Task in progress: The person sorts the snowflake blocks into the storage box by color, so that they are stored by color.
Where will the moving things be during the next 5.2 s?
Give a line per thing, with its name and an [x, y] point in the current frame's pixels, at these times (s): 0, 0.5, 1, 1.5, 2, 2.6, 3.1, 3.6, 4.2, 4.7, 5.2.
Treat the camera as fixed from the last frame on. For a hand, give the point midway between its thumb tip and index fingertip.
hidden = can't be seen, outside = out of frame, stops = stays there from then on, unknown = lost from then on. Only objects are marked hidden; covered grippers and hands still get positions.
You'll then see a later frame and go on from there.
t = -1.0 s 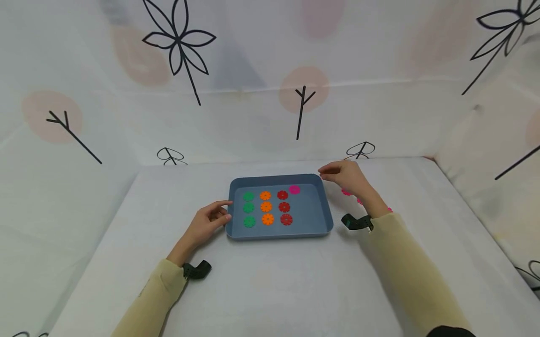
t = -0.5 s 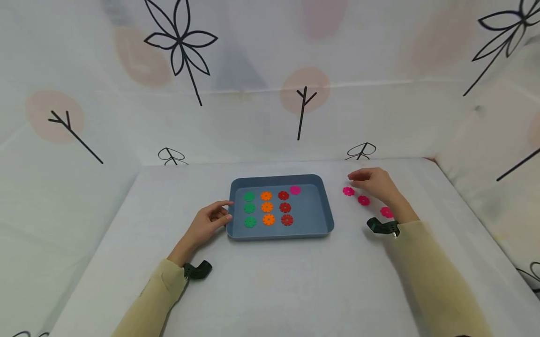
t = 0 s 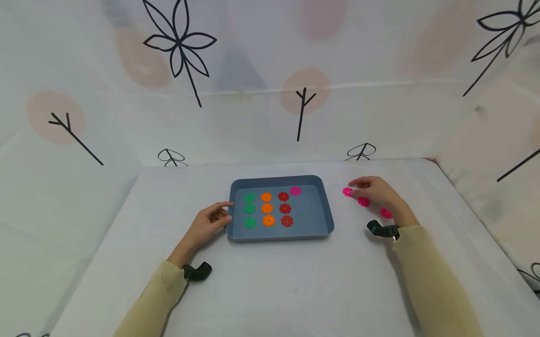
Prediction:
pink snowflake block: [348, 192] [348, 191] [348, 191] [348, 188] [348, 182] [337, 177] [317, 183] [301, 188] [300, 191] [300, 197] [299, 199]
right hand: [359, 190] [358, 190] [359, 190] [362, 184] [361, 177] [350, 173] [329, 178] [312, 184] [311, 187] [310, 192] [309, 193]

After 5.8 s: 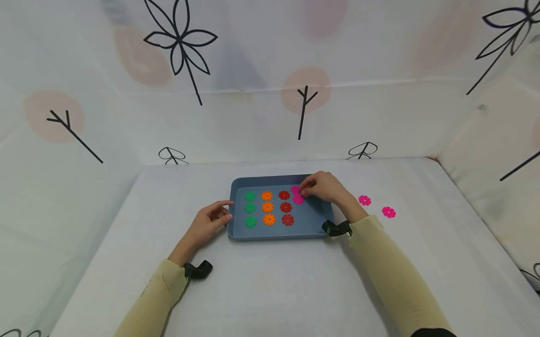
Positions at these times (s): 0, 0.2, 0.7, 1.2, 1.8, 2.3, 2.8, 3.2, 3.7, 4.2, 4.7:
right hand: [309, 192] [309, 190] [317, 182] [352, 179] [376, 192] [375, 197] stops

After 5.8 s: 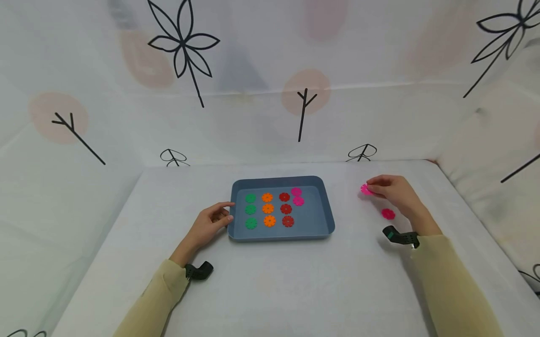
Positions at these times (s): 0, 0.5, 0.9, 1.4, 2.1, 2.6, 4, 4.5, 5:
pink snowflake block: [367, 189] [352, 186] [335, 180] [313, 185] [300, 193] [301, 202] [301, 211] stops
right hand: [376, 185] [362, 182] [347, 178] [323, 183] [310, 191] [309, 198] [324, 189] [375, 194] [401, 209]

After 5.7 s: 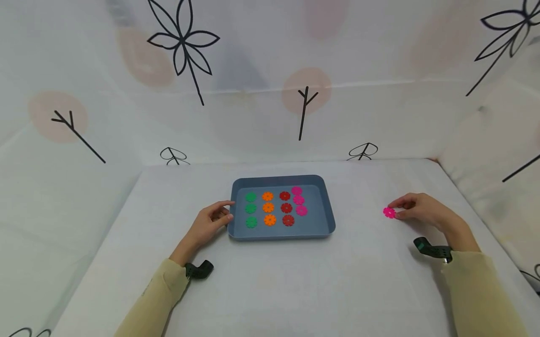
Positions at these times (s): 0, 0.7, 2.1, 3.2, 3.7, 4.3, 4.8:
pink snowflake block: [390, 213] [392, 214] [393, 214] [345, 194] [316, 198] [305, 210] [306, 217]
right hand: [401, 213] [401, 213] [404, 210] [357, 190] [326, 195] [315, 206] [315, 212]

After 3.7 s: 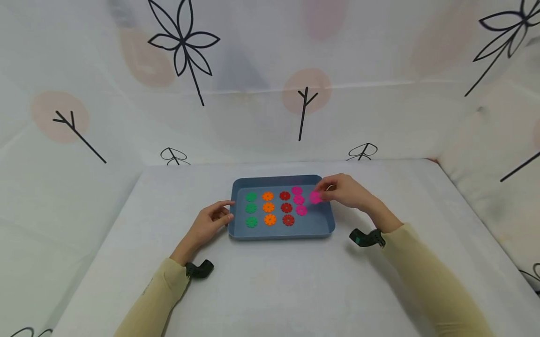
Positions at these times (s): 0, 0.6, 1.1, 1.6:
pink snowflake block: [316, 198] [304, 210] [306, 217] [305, 221]
right hand: [326, 195] [315, 206] [315, 212] [315, 216]

